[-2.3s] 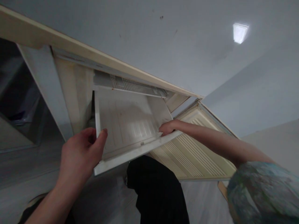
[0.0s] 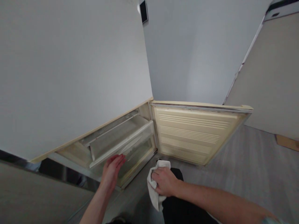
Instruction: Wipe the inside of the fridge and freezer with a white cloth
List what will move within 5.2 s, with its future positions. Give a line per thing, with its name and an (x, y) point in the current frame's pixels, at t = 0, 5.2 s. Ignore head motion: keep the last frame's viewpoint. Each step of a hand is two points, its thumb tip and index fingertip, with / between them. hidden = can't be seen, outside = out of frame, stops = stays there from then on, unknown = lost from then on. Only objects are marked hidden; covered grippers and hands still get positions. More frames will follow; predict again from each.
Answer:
white cloth: (156, 185) (148, 164)
white plastic freezer drawer: (121, 142) (117, 137)
left hand: (121, 157)/(119, 156) (113, 167)/(112, 163)
right hand: (154, 188)/(154, 182) (144, 148)/(146, 146)

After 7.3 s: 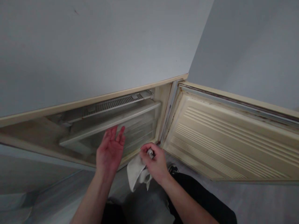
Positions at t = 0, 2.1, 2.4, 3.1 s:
white cloth: (137, 172) (104, 142) (106, 122) (117, 115)
white plastic freezer drawer: (114, 128) (115, 146) (112, 149) (114, 148)
left hand: (111, 133)/(112, 129) (126, 168)/(144, 177) (126, 169)/(144, 179) (129, 167)/(144, 178)
right hand: (141, 152)/(140, 151) (111, 140)/(110, 141) (112, 123)/(112, 121) (123, 113)/(123, 110)

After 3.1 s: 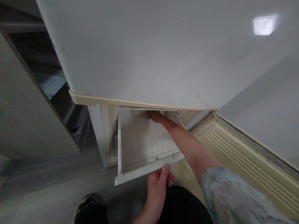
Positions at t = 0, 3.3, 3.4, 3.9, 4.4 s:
white cloth: (142, 114) (141, 149) (148, 145) (171, 137) hidden
white plastic freezer drawer: (149, 143) (150, 139) (146, 140) (146, 137) (144, 126)
left hand: (170, 162)/(173, 176) (169, 159)/(174, 174) (169, 159)/(173, 172) (163, 150)/(166, 162) (157, 132)/(158, 136)
right hand: (149, 114)/(148, 112) (148, 158)/(154, 163) (161, 155)/(167, 159) (173, 134)/(175, 137) unknown

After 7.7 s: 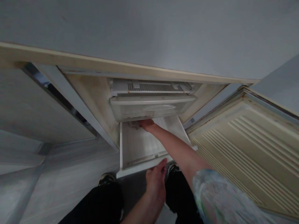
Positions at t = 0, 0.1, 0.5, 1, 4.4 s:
white cloth: (135, 125) (136, 125) (153, 144) hidden (130, 161)
left hand: (165, 160)/(162, 164) (166, 160)/(163, 163) (166, 159)/(162, 158) (168, 160)/(165, 164) (168, 157)/(165, 157)
right hand: (138, 121)/(137, 122) (140, 124)/(138, 124) (148, 159)/(148, 157) unknown

